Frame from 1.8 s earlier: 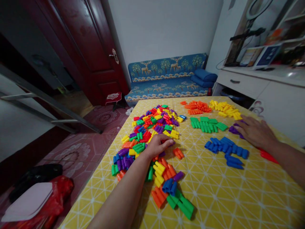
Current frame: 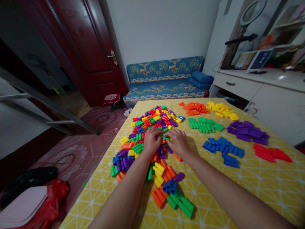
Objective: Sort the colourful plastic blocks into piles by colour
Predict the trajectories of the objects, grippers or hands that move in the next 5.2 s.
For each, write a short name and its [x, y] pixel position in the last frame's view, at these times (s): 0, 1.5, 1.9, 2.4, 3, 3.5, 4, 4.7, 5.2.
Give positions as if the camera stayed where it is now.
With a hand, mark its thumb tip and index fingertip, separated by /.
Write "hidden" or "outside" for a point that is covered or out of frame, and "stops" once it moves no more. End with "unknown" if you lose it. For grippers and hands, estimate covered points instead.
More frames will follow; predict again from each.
yellow plastic block: [168, 137] [175, 142] [189, 129] [221, 105] hidden hidden hidden hidden hidden
heap of mixed-colour blocks: [148, 137] [148, 137] [148, 137] [148, 137] [148, 137] [148, 137] [148, 137] [151, 140] [153, 142]
left hand: [159, 136]/[165, 133] [162, 136]/[167, 134] [162, 136]/[166, 135] [162, 136]/[167, 135] [163, 136]/[168, 136] [162, 136]/[167, 136] [156, 121]/[162, 124] [135, 130]/[137, 131] [169, 130]/[167, 129]
right hand: [168, 138]/[165, 137] [174, 143]/[175, 138] [187, 130]/[188, 127] [219, 106]/[224, 104] [205, 115]/[204, 117] [181, 157]/[175, 146] [172, 149]/[170, 146] [173, 149]/[170, 146] [172, 148]/[171, 142]

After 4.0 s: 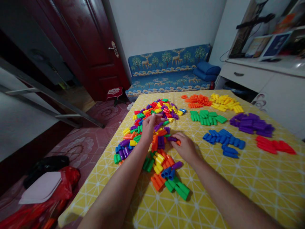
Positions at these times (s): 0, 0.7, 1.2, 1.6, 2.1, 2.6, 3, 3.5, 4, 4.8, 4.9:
heap of mixed-colour blocks: [150, 132] [152, 132] [154, 134] [153, 134] [157, 130] [157, 131] [157, 130] [160, 130] [158, 132] [156, 127] [156, 127]
left hand: [155, 113]/[162, 116] [136, 122]/[138, 123] [169, 122]/[167, 121] [130, 161]/[132, 133] [154, 147]/[148, 129] [140, 110]/[136, 107] [147, 106]/[148, 108] [169, 130]/[168, 124] [169, 138]/[170, 133] [163, 138]/[165, 131] [163, 138]/[165, 130]
right hand: [172, 141]/[170, 138] [172, 140]/[170, 138] [172, 139]/[170, 134] [172, 138]/[170, 134] [174, 137]/[173, 134] [176, 135]/[173, 134] [175, 136]/[173, 134] [171, 140]/[166, 130] [174, 204]/[174, 160] [179, 136]/[173, 123] [175, 135]/[169, 123]

